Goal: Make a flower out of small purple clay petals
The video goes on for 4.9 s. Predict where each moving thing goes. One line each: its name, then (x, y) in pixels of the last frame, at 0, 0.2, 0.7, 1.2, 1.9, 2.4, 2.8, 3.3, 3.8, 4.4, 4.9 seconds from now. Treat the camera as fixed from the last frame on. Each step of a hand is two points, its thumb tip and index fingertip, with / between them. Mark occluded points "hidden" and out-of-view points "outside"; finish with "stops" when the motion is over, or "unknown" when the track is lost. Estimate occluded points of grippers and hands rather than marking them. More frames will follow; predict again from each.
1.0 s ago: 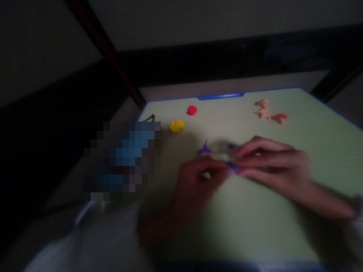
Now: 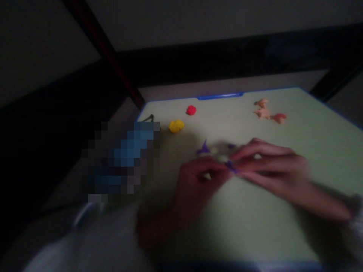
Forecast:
left hand: (231, 173)/(231, 176) (231, 173)/(231, 176) (232, 174)/(230, 180) (228, 168)/(225, 173) (229, 171)/(226, 179) (234, 172)/(230, 176) (232, 170)/(229, 176) (227, 170)/(224, 181) (229, 169)/(225, 180) (234, 170)/(231, 177) (231, 168)/(230, 171)
right hand: (240, 174)/(233, 176) (240, 175)/(233, 176) (236, 177)/(231, 181) (237, 174)/(230, 171) (236, 177)/(229, 173) (237, 177)/(232, 175) (235, 175)/(229, 174) (235, 176)/(229, 170) (236, 175)/(228, 170) (236, 177)/(228, 174) (236, 173)/(228, 171)

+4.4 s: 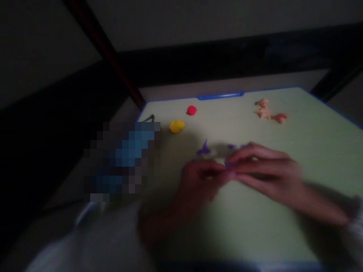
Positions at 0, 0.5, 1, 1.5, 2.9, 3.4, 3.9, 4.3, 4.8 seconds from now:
purple clay petal: (230, 168) (232, 168) (232, 168) (230, 169) (229, 178) (231, 175) (242, 168) (250, 162) (238, 168)
left hand: (234, 171)/(230, 178) (231, 169)/(230, 172) (228, 168)/(226, 175) (230, 170)/(226, 175) (236, 187)/(239, 179) (235, 183)/(238, 171) (228, 178)/(220, 160) (233, 181)/(236, 170) (227, 183)/(234, 184)
right hand: (235, 178)/(228, 176) (236, 174)/(228, 172) (235, 174)/(229, 168) (234, 172)/(243, 183) (231, 180)/(234, 188) (233, 183)/(229, 180) (244, 173)/(241, 170) (250, 165)/(245, 159) (240, 170)/(237, 170)

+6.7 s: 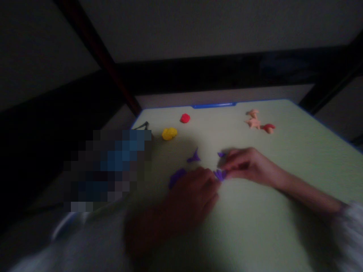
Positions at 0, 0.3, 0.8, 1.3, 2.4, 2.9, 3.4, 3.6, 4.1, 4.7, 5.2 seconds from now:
left hand: (218, 195)/(220, 190) (211, 180)/(219, 176) (211, 174)/(222, 160) unknown

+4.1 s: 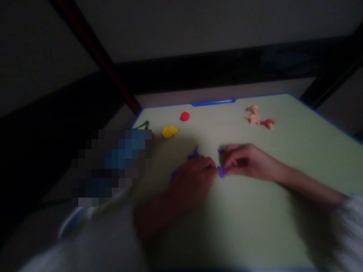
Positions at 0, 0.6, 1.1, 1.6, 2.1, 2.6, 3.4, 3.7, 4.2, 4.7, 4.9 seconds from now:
left hand: (217, 175)/(218, 177) (221, 191)/(227, 186) (224, 199)/(227, 189) (223, 197)/(229, 185) (223, 197)/(228, 183) (223, 195)/(227, 184) (220, 195)/(225, 188) stops
right hand: (224, 175)/(225, 175) (228, 177)/(222, 172) (228, 176)/(224, 173) (230, 176)/(219, 172) (230, 175)/(219, 172) (231, 176)/(225, 179) (234, 181)/(221, 178) (234, 184)/(223, 183) (236, 183)/(224, 182) (237, 183)/(222, 181) (236, 186)/(219, 180)

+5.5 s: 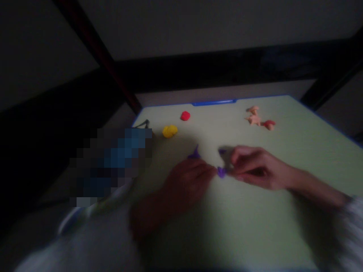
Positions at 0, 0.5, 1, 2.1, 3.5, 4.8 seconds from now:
purple clay petal: (222, 151) (222, 151) (222, 151) (212, 174) (219, 180) (217, 185)
partly made purple clay flower: (221, 172) (221, 173) (218, 171) hidden hidden (212, 168)
left hand: (211, 177)/(218, 174) (215, 175)/(221, 166) (216, 175)/(218, 167) (210, 174)/(221, 168) (220, 177)/(216, 193) (216, 175)/(210, 196)
right hand: (237, 180)/(231, 182) (235, 171)/(230, 174) (235, 151)/(231, 150) (210, 173)/(211, 182) (220, 189)/(207, 175) (218, 190)/(210, 188)

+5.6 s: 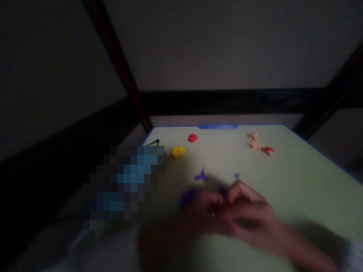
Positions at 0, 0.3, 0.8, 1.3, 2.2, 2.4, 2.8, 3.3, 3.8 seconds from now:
purple clay petal: hidden hidden (227, 205) (228, 220) (223, 219) (222, 218) (220, 218) (235, 208) hidden
left hand: (237, 230)/(221, 220) (235, 213)/(228, 218) (228, 201)/(233, 218) (239, 237)/(226, 226) (225, 203)/(221, 226) (227, 202)/(221, 230) (240, 240)/(216, 220) (224, 195)/(223, 223) (218, 184)/(223, 213)
right hand: (224, 225)/(216, 221) (228, 217)/(218, 215) (225, 213)/(215, 198) (227, 224)/(214, 215) (223, 231)/(213, 205) (224, 238)/(215, 217) (222, 229)/(212, 215) (231, 216)/(227, 218) (232, 194)/(229, 194)

